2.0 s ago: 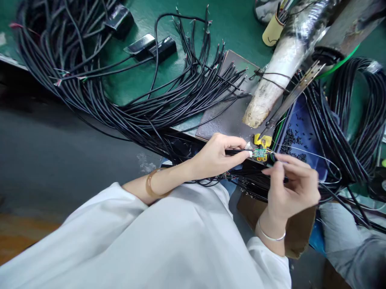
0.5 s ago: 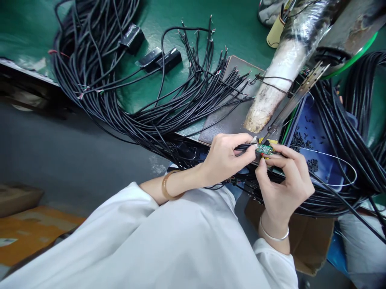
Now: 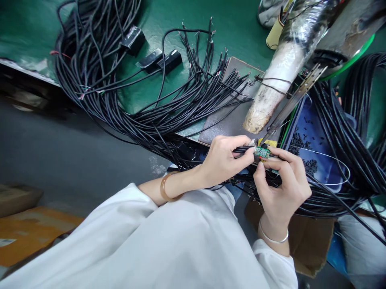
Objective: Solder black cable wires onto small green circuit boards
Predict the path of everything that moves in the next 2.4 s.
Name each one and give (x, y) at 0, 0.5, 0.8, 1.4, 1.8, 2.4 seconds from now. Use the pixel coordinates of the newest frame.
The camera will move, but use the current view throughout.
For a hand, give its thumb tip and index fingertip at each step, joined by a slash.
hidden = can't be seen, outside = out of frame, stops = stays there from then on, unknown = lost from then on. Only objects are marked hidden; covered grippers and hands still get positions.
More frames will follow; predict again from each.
black cable with stripped end: (242, 149) (244, 155) (250, 158) (242, 148) stops
thin silver solder wire: (329, 156) (335, 164) (325, 159) (321, 159) (325, 157) (325, 159)
left hand: (252, 149)/(251, 156) (255, 159)/(253, 153) (249, 161)/(251, 157) (250, 149)/(254, 149) stops
right hand: (260, 164)/(262, 166) (266, 162)/(268, 164) (266, 161)/(270, 163) (260, 157)/(264, 159) (259, 157)/(263, 157) (258, 158)/(261, 160)

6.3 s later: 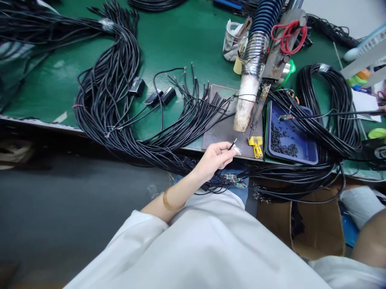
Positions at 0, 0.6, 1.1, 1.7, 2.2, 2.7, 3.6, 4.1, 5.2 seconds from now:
small green circuit board with cable: hidden (252, 163) (251, 157) (257, 157) (259, 152) (252, 147) (254, 138) (252, 139) (252, 146)
black cable with stripped end: (232, 144) (237, 157) (236, 153) (244, 150) (238, 150) (238, 145) (237, 138) (236, 138) (237, 147)
thin silver solder wire: (308, 117) (308, 117) (301, 133) (293, 132) (289, 130) (284, 128) (288, 121) (286, 122) (289, 124)
left hand: (242, 150)/(237, 155) (252, 167)/(244, 166) (251, 158)/(242, 162) (246, 156)/(239, 162) (248, 154)/(247, 159) (245, 150)/(236, 157) (246, 141)/(240, 150) (245, 143)/(241, 150) (246, 149)/(242, 158)

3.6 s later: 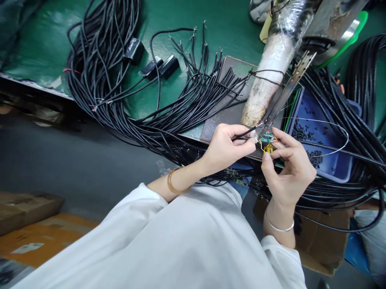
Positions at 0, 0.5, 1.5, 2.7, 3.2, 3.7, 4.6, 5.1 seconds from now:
small green circuit board with cable: (267, 138) (264, 139) (263, 147) hidden (254, 125) stops
small green circuit board with two cables: hidden hidden hidden hidden hidden hidden (155, 252) (152, 236)
black cable with stripped end: (244, 133) (243, 133) (242, 145) (206, 94) hidden hidden hidden hidden
thin silver solder wire: (329, 123) (325, 123) (328, 127) hidden hidden hidden (313, 132) (313, 132)
left hand: (255, 140)/(246, 149) (254, 142)/(246, 149) (254, 150)/(246, 159) (209, 101)/(213, 105) unknown

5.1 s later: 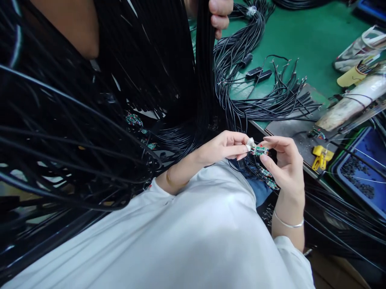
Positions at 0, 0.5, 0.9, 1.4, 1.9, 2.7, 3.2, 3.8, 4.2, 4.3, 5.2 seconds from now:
small green circuit board with two cables: (259, 150) (259, 143) (258, 138) (267, 154) (326, 158) (341, 137) (345, 132) (341, 133) (346, 132) (347, 131) (342, 132)
left hand: (256, 150)/(251, 153) (252, 144)/(248, 149) (252, 143)/(251, 147) (251, 141)/(258, 138) (303, 161)/(289, 164) (318, 145)/(313, 148) (318, 139)/(311, 147) (322, 140)/(307, 149) (318, 139)/(310, 148) (319, 139)/(311, 148) (319, 142)/(307, 150)
right hand: (259, 156)/(266, 138) (258, 151)/(267, 129) (266, 149)/(272, 137) (266, 154)/(260, 157) (304, 167)/(312, 154) (326, 150)/(328, 142) (329, 146)/(332, 138) (326, 148)/(327, 139) (329, 146)/(331, 138) (330, 146)/(331, 138) (329, 146)/(325, 138)

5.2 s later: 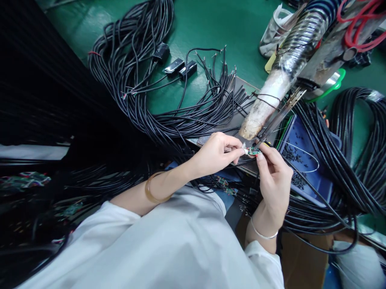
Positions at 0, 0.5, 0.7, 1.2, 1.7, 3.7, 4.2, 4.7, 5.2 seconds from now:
small green circuit board with two cables: (253, 151) (254, 149) (254, 149) (253, 152) (250, 159) (247, 169) stops
thin silver solder wire: (306, 152) (306, 152) (306, 152) (306, 152) (306, 152) (306, 152) (306, 152) (306, 152) (310, 169)
left hand: (247, 152)/(239, 163) (247, 150)/(240, 163) (246, 149)/(240, 162) (245, 152)/(239, 165) (243, 159)/(236, 168) (248, 168)/(236, 167) (246, 166)/(233, 167) (246, 167)/(230, 170) (249, 166)/(235, 166)
right hand: (258, 155)/(255, 144) (259, 152)/(256, 143) (259, 152)/(256, 142) (257, 156)/(254, 145) (256, 165)/(255, 152) unknown

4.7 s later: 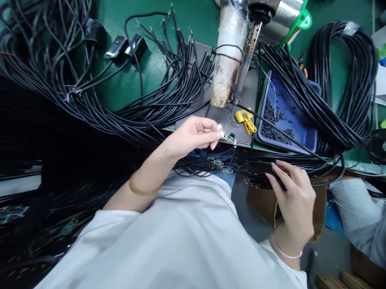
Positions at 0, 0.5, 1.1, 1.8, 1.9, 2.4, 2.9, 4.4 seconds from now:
small green circuit board with two cables: (229, 139) (229, 136) (231, 124) (233, 116) (233, 115) (230, 130) (230, 136) (233, 118)
thin silver solder wire: (273, 92) (284, 114) (299, 141) (294, 135) (294, 134) (300, 144) (291, 151) (294, 134)
left hand: (229, 137)/(215, 145) (230, 134)/(219, 139) (225, 128)/(222, 136) (226, 119)/(225, 131) (226, 118)/(225, 131) (231, 134)/(221, 140) (228, 139)/(223, 146) (228, 121)/(224, 127)
right hand: (271, 176)/(271, 165) (274, 177)/(280, 160) (232, 131)/(234, 132) (233, 125)/(235, 123) (233, 125)/(234, 124) (257, 128)/(257, 131) (233, 135)/(234, 138) (235, 127)/(238, 129)

